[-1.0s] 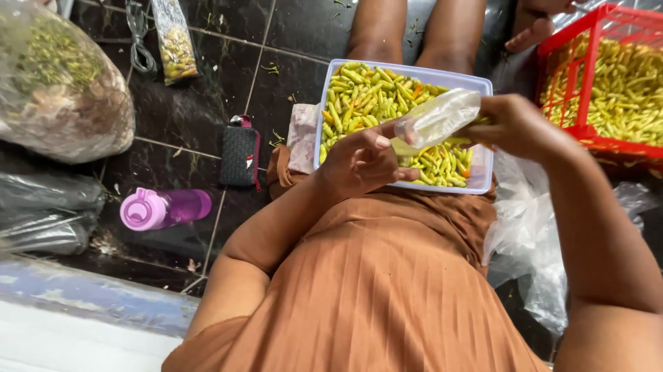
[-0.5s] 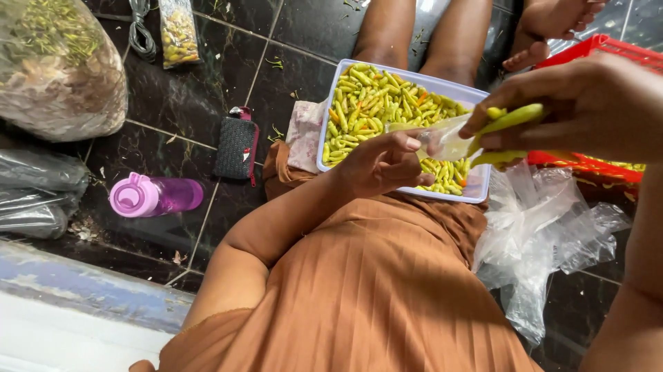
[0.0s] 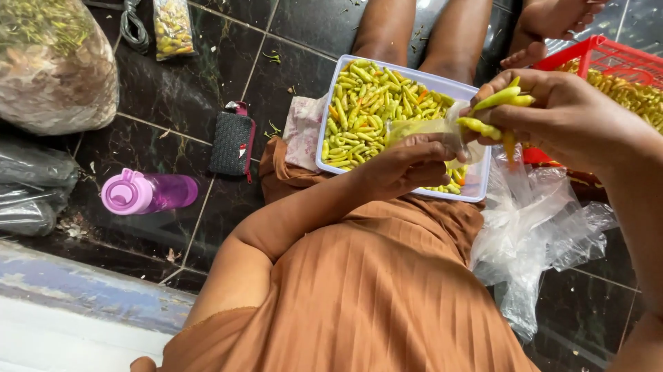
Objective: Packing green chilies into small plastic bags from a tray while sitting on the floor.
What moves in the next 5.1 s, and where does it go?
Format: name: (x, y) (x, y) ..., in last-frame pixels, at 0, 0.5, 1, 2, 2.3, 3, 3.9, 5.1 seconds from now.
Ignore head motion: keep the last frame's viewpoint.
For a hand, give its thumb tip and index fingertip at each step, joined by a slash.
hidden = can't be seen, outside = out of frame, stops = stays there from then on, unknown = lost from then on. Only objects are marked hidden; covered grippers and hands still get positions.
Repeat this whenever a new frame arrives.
small clear plastic bag: (433, 133) (443, 130) (443, 131) (459, 121) (465, 121) (451, 131) (470, 123) (456, 123)
handful of green chilies: (495, 114) (480, 125) (475, 135) hidden hidden hidden hidden hidden
handful of green chilies: hidden hidden hidden hidden (462, 145) (485, 115) hidden hidden
left hand: (448, 150)/(462, 162) (438, 145)/(447, 142) (439, 150)/(452, 145) (415, 148)/(444, 137) (418, 150)/(456, 138) (425, 151)/(455, 147) (425, 146)/(451, 148) (422, 140)/(452, 136)
right hand: (484, 115)/(472, 110) (480, 148)/(472, 118) (478, 143)/(463, 128) (419, 162)/(428, 139) (446, 153)/(462, 144) (480, 134)/(470, 105) (492, 120)/(483, 99) (488, 114)/(484, 86)

